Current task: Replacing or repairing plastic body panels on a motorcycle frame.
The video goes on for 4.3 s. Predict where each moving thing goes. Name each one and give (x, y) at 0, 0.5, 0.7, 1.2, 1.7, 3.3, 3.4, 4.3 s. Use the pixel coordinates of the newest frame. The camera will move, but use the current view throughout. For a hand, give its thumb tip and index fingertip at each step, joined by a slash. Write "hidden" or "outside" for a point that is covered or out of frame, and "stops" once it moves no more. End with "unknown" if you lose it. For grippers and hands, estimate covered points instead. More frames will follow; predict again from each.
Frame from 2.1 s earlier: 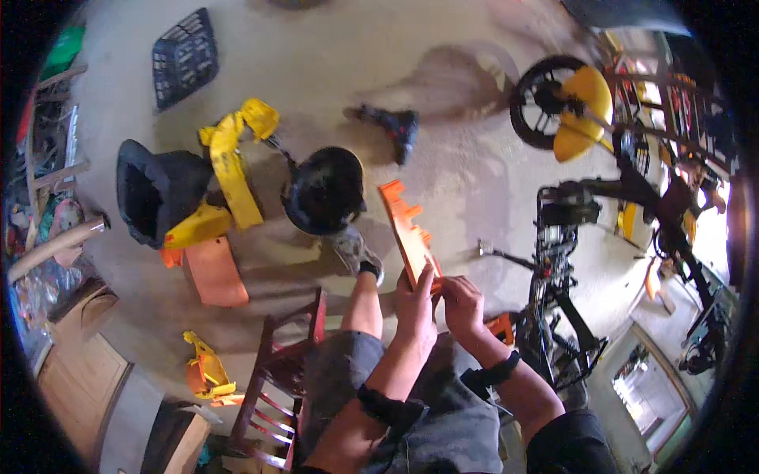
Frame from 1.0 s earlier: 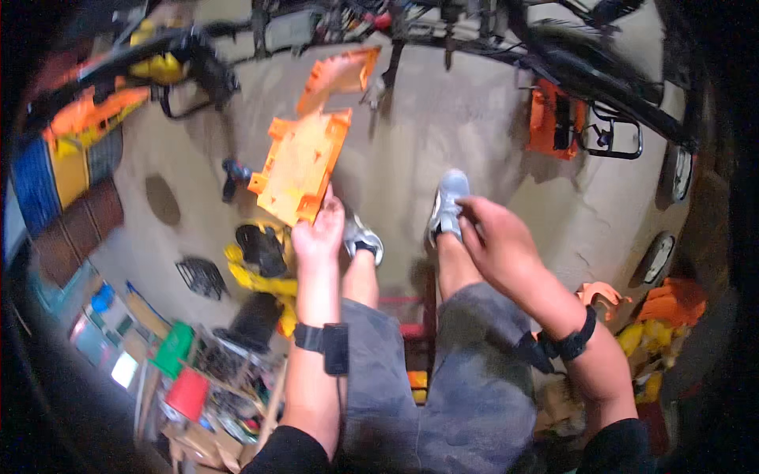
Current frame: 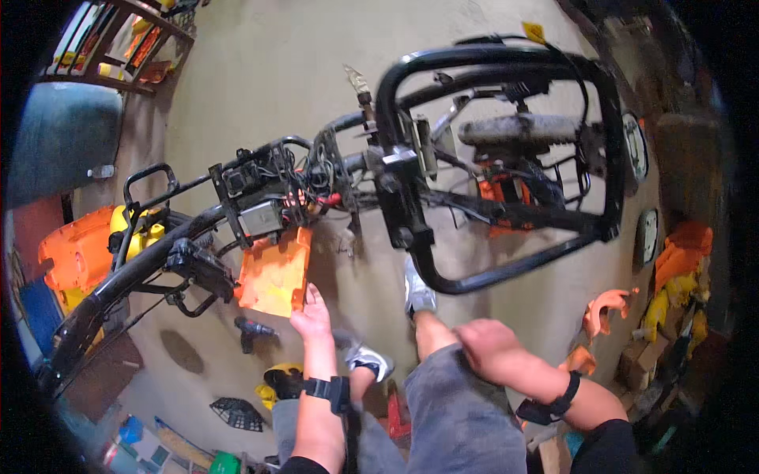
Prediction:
orange plastic underbody panel: (277, 268) (301, 238) (319, 213) (331, 197) (337, 188) (338, 196) (339, 195) (331, 200)
left hand: (291, 298)/(292, 286) (307, 253)/(304, 247) (300, 238)/(302, 235) (287, 221)/(293, 214) (306, 203)/(302, 198) (307, 206)/(298, 197) (307, 204)/(298, 196) (301, 207)/(301, 197)
right hand: (470, 348)/(462, 332) (450, 220)/(446, 209) (411, 181)/(406, 176) (407, 184)/(404, 172) (417, 167)/(411, 160) (434, 176)/(428, 163) (436, 175)/(430, 162) (361, 211)/(354, 211)

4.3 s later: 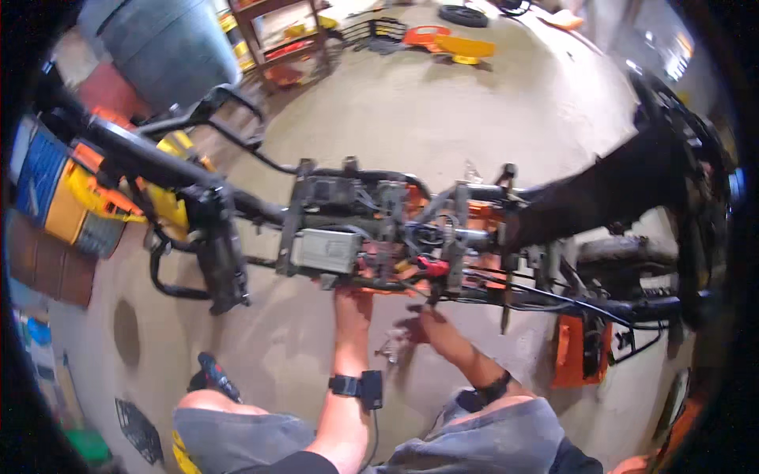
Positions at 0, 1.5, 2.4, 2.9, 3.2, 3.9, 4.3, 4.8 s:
black and yellow helmet holding screws: hidden hidden (227, 455) (187, 413) (215, 356) (259, 339) (266, 340) (266, 340)
left hand: (350, 273)/(355, 263) (206, 354)/(192, 354) (244, 434)/(219, 439) (238, 420)/(206, 395) (267, 385)/(250, 349) (311, 374)/(307, 354) (282, 340)/(276, 334) (256, 329)/(259, 333)
right hand: (418, 309)/(406, 309) (403, 280)/(396, 274) (433, 271)/(418, 265) stops

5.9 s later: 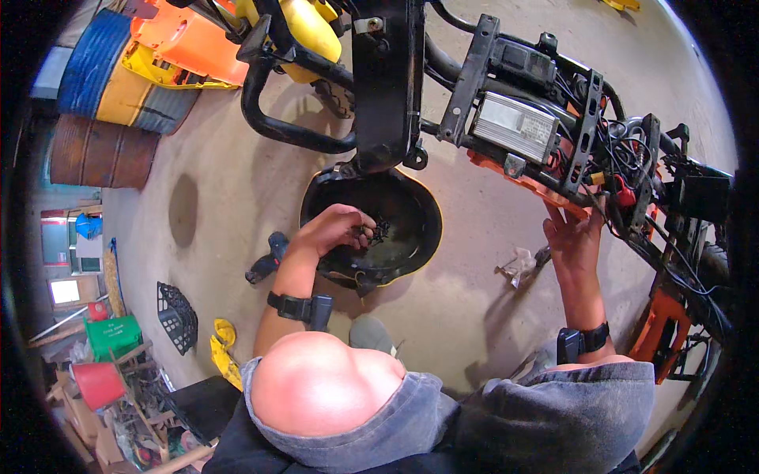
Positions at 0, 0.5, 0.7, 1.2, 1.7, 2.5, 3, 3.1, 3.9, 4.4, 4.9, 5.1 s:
small black screw: hidden hidden hidden hidden (366, 222) hidden hidden hidden (479, 191) (493, 171) stops
left hand: (364, 215)/(373, 225) (379, 237)/(372, 232) (383, 240)/(374, 229) (373, 222)/(374, 231) (371, 215)/(372, 226) (368, 237)/(362, 230) (309, 224)/(311, 222) (274, 229)/(285, 230) (482, 191)/(486, 192) (495, 176)/(498, 174) (500, 176)/(502, 177) (495, 175)/(495, 175)
right hand: (600, 200)/(577, 189) (601, 199)/(578, 186) (599, 198)/(577, 185) (601, 198)/(577, 187) (601, 199)/(577, 186) (596, 197)/(572, 185) (578, 189)/(570, 179) (582, 187)/(573, 175) (586, 185)/(578, 175) (603, 184)/(584, 163) stops

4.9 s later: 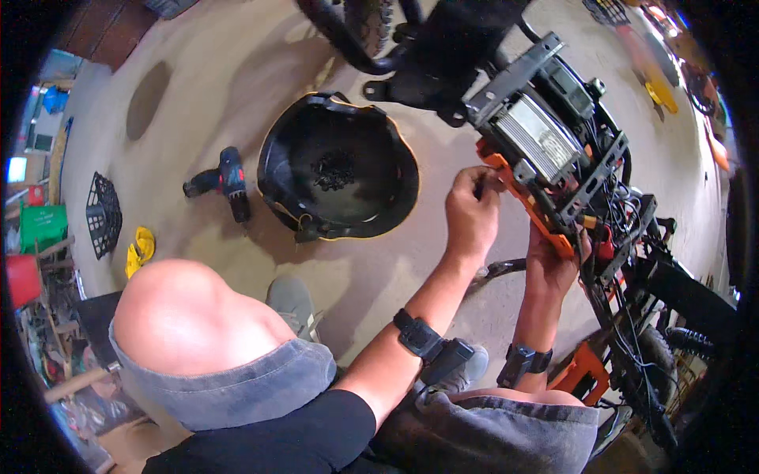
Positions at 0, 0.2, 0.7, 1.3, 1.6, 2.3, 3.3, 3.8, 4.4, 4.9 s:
small black screw: (495, 169) (494, 169) (494, 168) (490, 166) (488, 166) (481, 165) (490, 166) (476, 162) hidden hidden
left hand: (494, 178)/(495, 179) (492, 174)/(491, 175) (501, 172)/(492, 170) (495, 171)/(487, 166) (499, 166)/(494, 164) (493, 161)/(498, 182) (482, 165)/(490, 173) (471, 158)/(477, 168) (476, 165)/(478, 169) (469, 147)/(469, 167)
right hand: (586, 231)/(573, 202) (585, 229)/(571, 203) (585, 229)/(573, 200) (587, 230)/(575, 211) (590, 230)/(573, 203) (591, 230)/(577, 205) (561, 237)/(564, 233) (554, 231)/(550, 217) (549, 234)/(543, 228) (557, 234)/(544, 211)

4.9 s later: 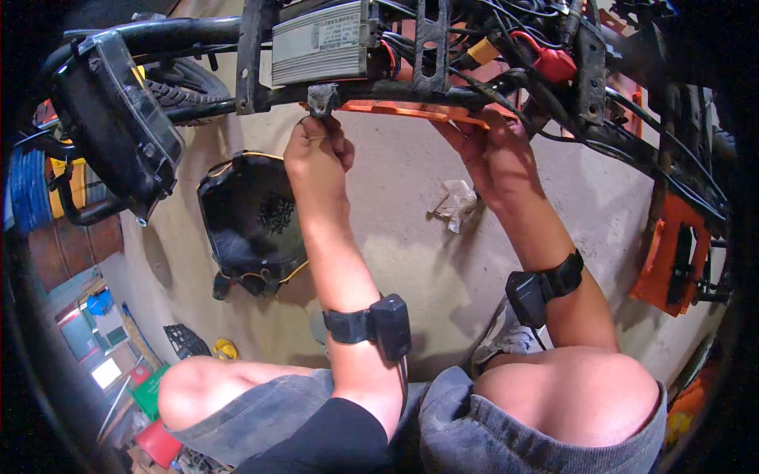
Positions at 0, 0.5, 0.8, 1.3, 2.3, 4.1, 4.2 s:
left hand: (314, 113)/(334, 127) (328, 117)/(341, 128) (332, 115)/(348, 124) (329, 113)/(344, 126) (332, 117)/(342, 125) (337, 115)/(352, 112) (335, 113)/(353, 112)

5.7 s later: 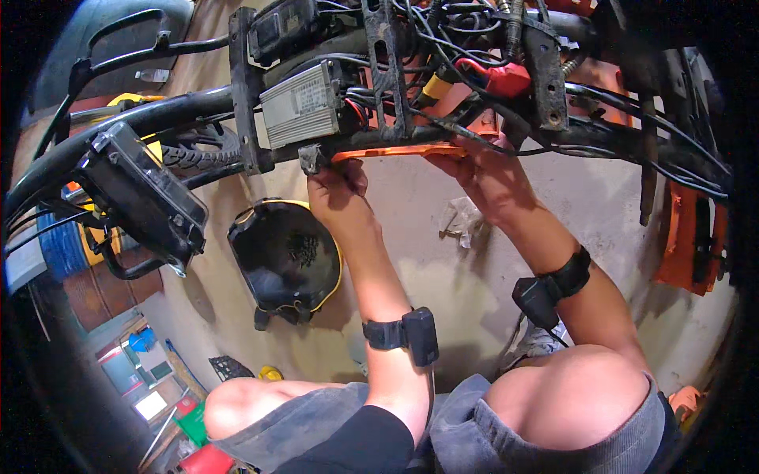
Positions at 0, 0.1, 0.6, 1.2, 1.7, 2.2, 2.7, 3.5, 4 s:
left hand: (335, 164)/(336, 158) (334, 163)/(334, 158) (338, 163)/(340, 159) (324, 162)/(341, 158) (328, 165)/(339, 161) (325, 164)/(341, 165) (319, 165)/(344, 168) (311, 166)/(334, 168) (326, 162)/(341, 166)

